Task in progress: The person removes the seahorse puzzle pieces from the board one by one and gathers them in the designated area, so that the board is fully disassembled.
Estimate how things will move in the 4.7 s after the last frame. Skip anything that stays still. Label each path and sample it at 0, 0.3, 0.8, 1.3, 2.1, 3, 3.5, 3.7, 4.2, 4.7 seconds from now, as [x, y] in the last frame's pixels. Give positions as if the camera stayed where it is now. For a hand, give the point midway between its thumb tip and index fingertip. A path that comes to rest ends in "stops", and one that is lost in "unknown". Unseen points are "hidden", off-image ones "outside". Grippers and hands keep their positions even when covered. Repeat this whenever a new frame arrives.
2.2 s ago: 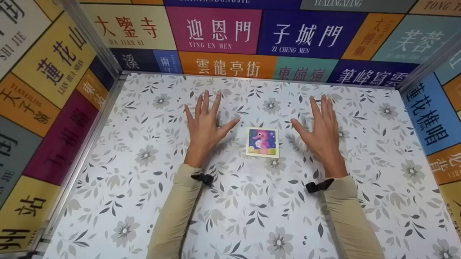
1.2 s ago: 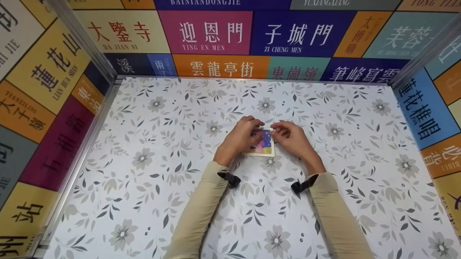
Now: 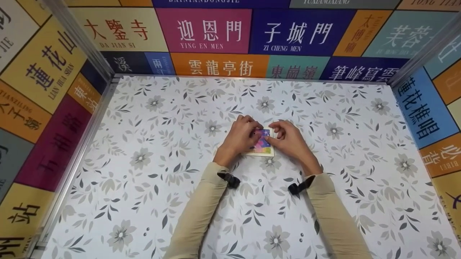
blue dotted corner puzzle piece: [266, 134] [266, 134] [267, 133] [267, 134] [266, 133] [266, 133] [266, 133] [266, 133] [265, 132] [256, 127]

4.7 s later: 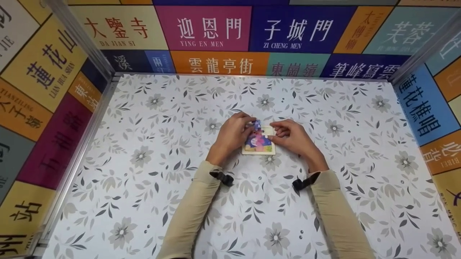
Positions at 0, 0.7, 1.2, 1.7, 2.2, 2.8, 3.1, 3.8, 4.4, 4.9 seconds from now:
square wooden seahorse puzzle board: [259, 140] [269, 137] stops
blue dotted corner puzzle piece: [256, 125] [246, 127] stops
left hand: [259, 120] [247, 121] [251, 123] [251, 124] [261, 124] [278, 126] stops
right hand: [275, 129] [285, 126] stops

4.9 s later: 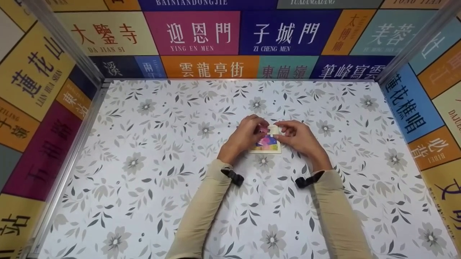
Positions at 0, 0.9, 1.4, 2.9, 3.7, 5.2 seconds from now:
pink seahorse head puzzle piece: [264, 130] [263, 130] [257, 126] [231, 129] [230, 130] hidden
left hand: [271, 127] [269, 126] [260, 122] [234, 125] [233, 126] [252, 127]

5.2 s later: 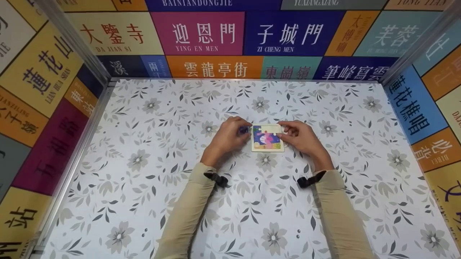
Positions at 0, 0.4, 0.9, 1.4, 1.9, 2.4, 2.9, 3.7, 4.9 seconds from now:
teal and blue corner puzzle piece: [257, 129] [258, 129] [257, 129] [257, 130] [257, 129] [257, 129] [256, 129] [251, 127] [221, 127]
left hand: [254, 126] [262, 126] [262, 127] [262, 128] [263, 126] [263, 126] [262, 125] [255, 123] [227, 122]

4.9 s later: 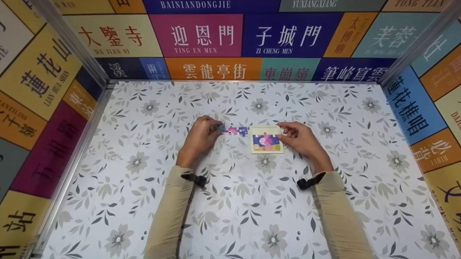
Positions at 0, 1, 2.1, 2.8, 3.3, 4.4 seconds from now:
left hand: [226, 124] [225, 129] [225, 128] [270, 134] [277, 133] [278, 133]

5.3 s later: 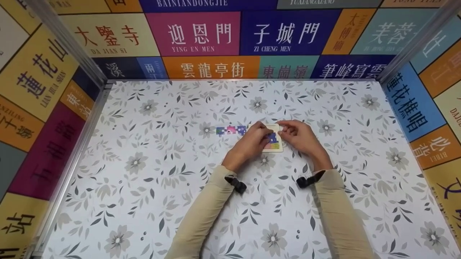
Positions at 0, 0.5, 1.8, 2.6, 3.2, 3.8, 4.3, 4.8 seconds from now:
blue side-edge puzzle piece: [272, 136] [265, 133] [244, 138] [243, 138] [243, 138] [243, 137] hidden hidden
left hand: [275, 132] [269, 128] [247, 135] [245, 138] [245, 138] [246, 138] [257, 136] [270, 134]

